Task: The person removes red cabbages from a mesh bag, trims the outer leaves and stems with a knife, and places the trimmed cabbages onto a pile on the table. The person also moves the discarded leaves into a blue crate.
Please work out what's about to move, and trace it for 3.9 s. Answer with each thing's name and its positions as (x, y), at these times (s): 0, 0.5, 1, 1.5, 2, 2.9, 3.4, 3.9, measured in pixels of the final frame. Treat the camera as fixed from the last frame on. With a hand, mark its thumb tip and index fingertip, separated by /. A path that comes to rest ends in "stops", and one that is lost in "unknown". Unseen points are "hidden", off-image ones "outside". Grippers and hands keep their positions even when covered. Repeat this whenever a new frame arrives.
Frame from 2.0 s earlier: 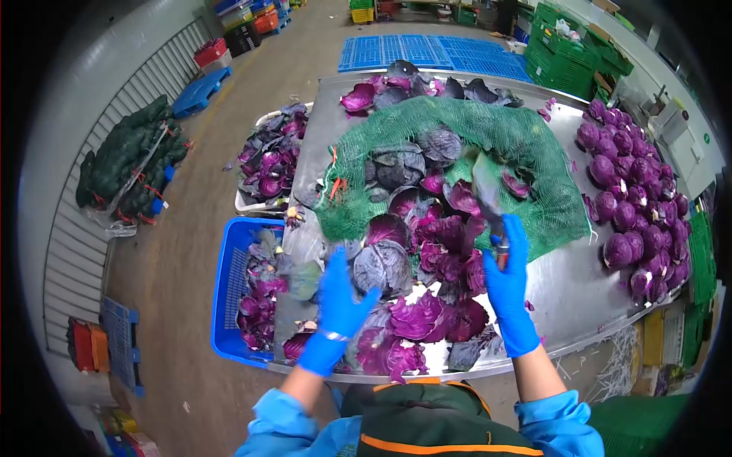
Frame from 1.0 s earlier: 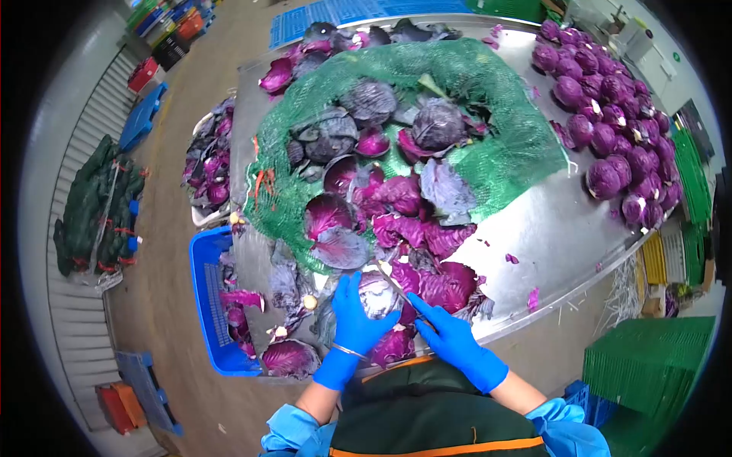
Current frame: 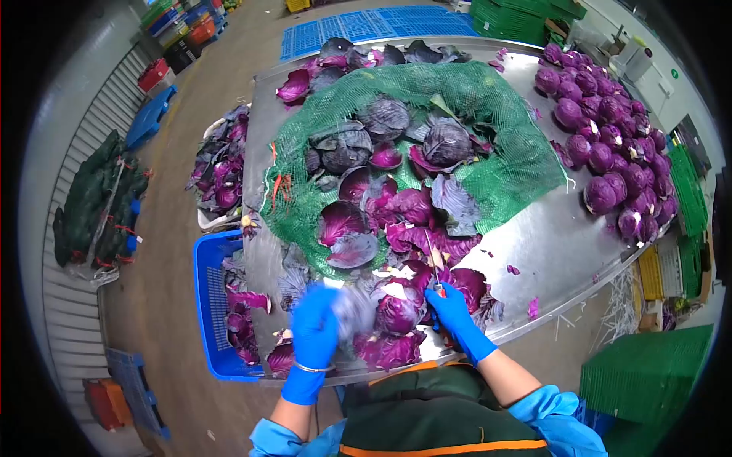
red-handled knife: (436, 274) (499, 290) (490, 286) (482, 283) (475, 280) (439, 279) (467, 267) (456, 271)
red cabbage: (397, 308) (373, 309) (397, 320) (411, 322) (392, 325) (368, 305) (379, 306) (400, 307)
left hand: (347, 314)/(344, 298) (371, 308)/(346, 295) (411, 343)/(376, 300) (423, 347)/(397, 309) (399, 361)/(361, 299) (390, 339)/(317, 290) (333, 310)/(376, 284) (386, 320)/(377, 271)
right hand: (424, 292)/(427, 288) (474, 292)/(474, 290) (428, 321)/(429, 298) (451, 317)/(443, 296) (456, 286)/(459, 287) (420, 304)/(423, 297) (448, 288)/(441, 282) (451, 297)/(442, 261)

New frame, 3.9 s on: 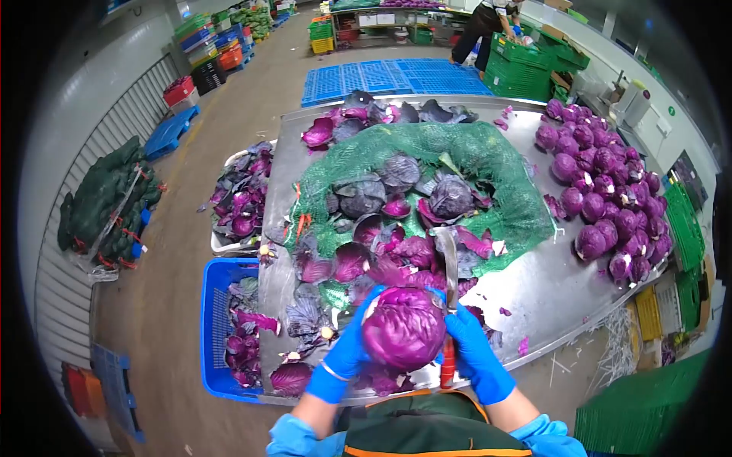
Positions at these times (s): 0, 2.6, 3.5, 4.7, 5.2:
red-handled knife: (451, 299) hidden (297, 295) (506, 312) (568, 289)
bunch of loose cabbage leaves: hidden (403, 289) (251, 309) (240, 317) (240, 317)
left hand: (391, 337)/(386, 299) (438, 358)/(439, 335) (245, 349)/(242, 341) (384, 254)/(374, 222) (322, 305)/(324, 299)
right hand: (446, 319)/(440, 292) (473, 295)/(466, 283) (324, 329)/(315, 302) (490, 320)/(494, 320) (552, 279)/(554, 273)

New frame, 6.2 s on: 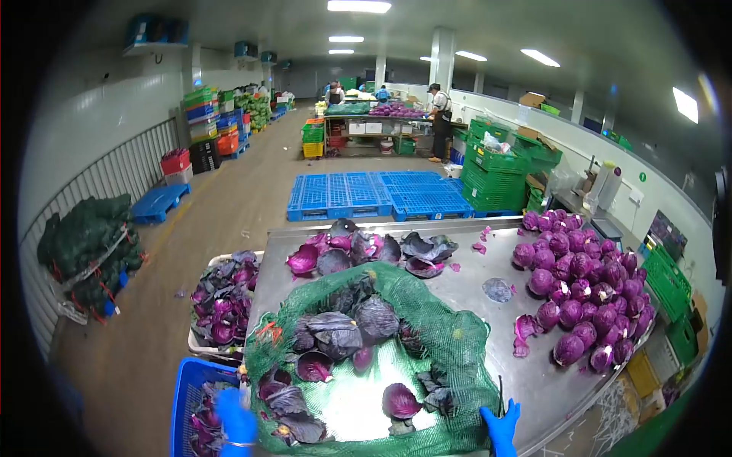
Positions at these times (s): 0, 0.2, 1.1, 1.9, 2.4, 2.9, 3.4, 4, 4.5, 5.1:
red-handled knife: (501, 400) (491, 397) hidden (419, 416) (495, 422) (517, 391) (536, 355) (402, 451) (406, 442) (410, 431)
red cabbage: hidden hidden (391, 436) (374, 435) (402, 410) (388, 406) outside (380, 451) (374, 445) outside
green mesh bag: (372, 360) (375, 360) (376, 357) (376, 357) (376, 357) (383, 342) (399, 348) stops
left hand: (253, 411)/(249, 398) (418, 400)/(413, 382) (384, 456)/(367, 437) (355, 451)/(361, 435) (410, 415)/(388, 389) (381, 432)/(365, 404) outside/(316, 440) outside/(360, 439) (385, 443)/(359, 421) outside/(341, 443)
right hand: (481, 410)/(501, 400) (469, 410)/(474, 403) (411, 433)/(404, 422) (408, 438)/(410, 429) (481, 432)/(478, 438) (484, 346)/(492, 339) (530, 338)/(526, 343) outside/(412, 456) (403, 456)/(407, 453) (403, 443)/(407, 429)

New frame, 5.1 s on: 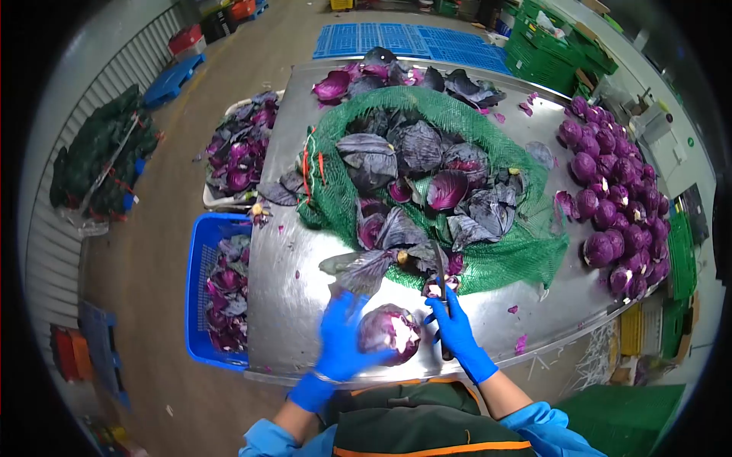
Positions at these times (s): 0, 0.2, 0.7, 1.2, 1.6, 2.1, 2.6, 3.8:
red-handled knife: (441, 288) (433, 288) (412, 288) (422, 344) (432, 309) (438, 307) (418, 301) (387, 313)
red cabbage: (389, 334) (395, 335) (386, 340) (385, 357) (404, 338) (401, 334) (404, 337) (371, 331)
purple cabbage leaf: hidden hidden hidden hidden (358, 315) (293, 338) stops
left hand: (388, 347)/(364, 295) (406, 355)/(376, 312) (388, 356)/(377, 315) (358, 330)/(348, 312) (344, 313)/(340, 319) (412, 356)/(392, 307) (422, 357)/(397, 317) (385, 342)/(350, 305)
right hand: (433, 304)/(437, 286) (431, 331)/(427, 310) (413, 305)/(419, 305) (407, 352)/(419, 338) (423, 333)/(428, 314) (440, 337)/(441, 317) (431, 329)/(431, 312) (407, 342)/(401, 320)

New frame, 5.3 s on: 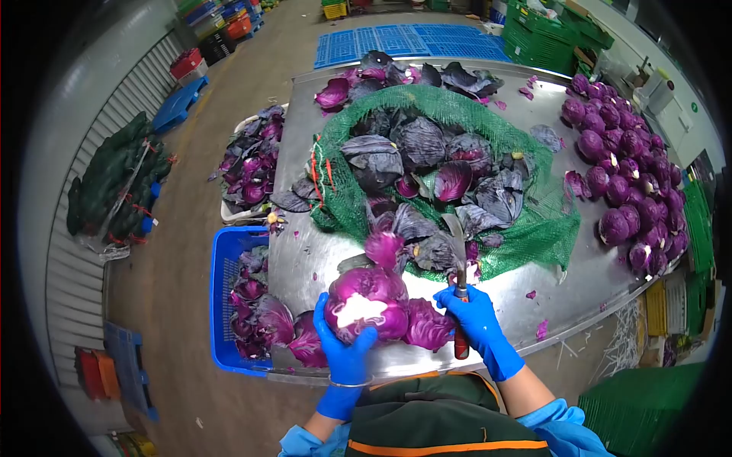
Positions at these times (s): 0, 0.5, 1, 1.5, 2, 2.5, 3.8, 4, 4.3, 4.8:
red-handled knife: (460, 280) (456, 276) (495, 253) (469, 296) (452, 300) (461, 288) (487, 280) (490, 258) (457, 276) (475, 252)
red cabbage: (366, 306) (372, 310) (393, 317) (427, 320) (436, 321) (439, 317) (388, 315) (378, 313) (394, 313) (395, 344)
left hand: (379, 330)/(326, 296) (370, 333)/(332, 298) (360, 312)/(387, 289) (434, 342)/(405, 297) (451, 344)/(421, 298) (452, 341)/(423, 294) (399, 345)/(357, 300) (347, 332)/(373, 304) (348, 335)/(360, 294) (342, 332)/(374, 315)
right hand: (438, 295)/(439, 298) (438, 291)/(440, 294) (474, 284)/(480, 265) (458, 322)/(458, 315) (476, 332)/(470, 310) (470, 310)/(462, 289) (465, 297)/(469, 288) (469, 273)/(474, 270) (435, 307)/(434, 270) (468, 280)/(463, 262)

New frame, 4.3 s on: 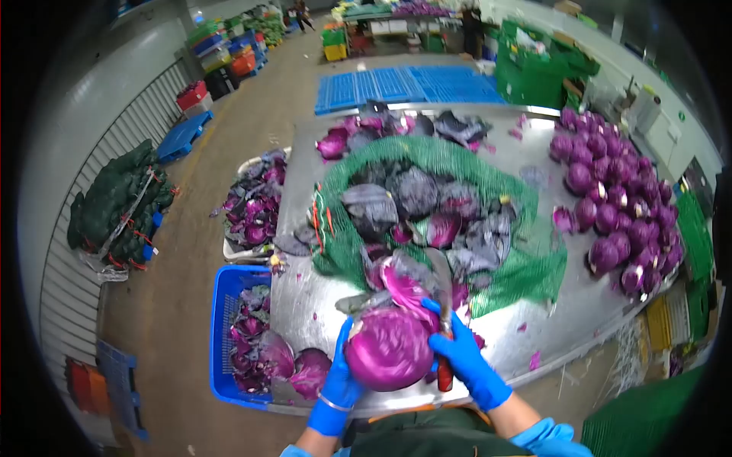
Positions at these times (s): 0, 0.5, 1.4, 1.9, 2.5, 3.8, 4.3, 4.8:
red-handled knife: (444, 314) (462, 292) (625, 241) (520, 228) (401, 288) (435, 317) (431, 323) (434, 312)
red cabbage: (389, 348) (390, 377) (636, 220) (629, 209) stops
red cabbage: (487, 239) (487, 239) (504, 231) (496, 254) (413, 326) (414, 321) (406, 325) (385, 310)
left hand: (346, 367)/(357, 332) (340, 365)/(371, 351) (510, 253)/(494, 216) (486, 265)/(457, 247) (427, 362)/(408, 327) (427, 334)/(404, 296) (418, 333)/(398, 296) (370, 309)/(366, 289)
right hand: (424, 342)/(424, 310) (455, 317)/(452, 302) (646, 229)/(639, 219) (513, 248)/(520, 225) (419, 330)/(415, 292) (436, 337)/(441, 333) (426, 343)/(435, 339) (438, 327)/(443, 327)

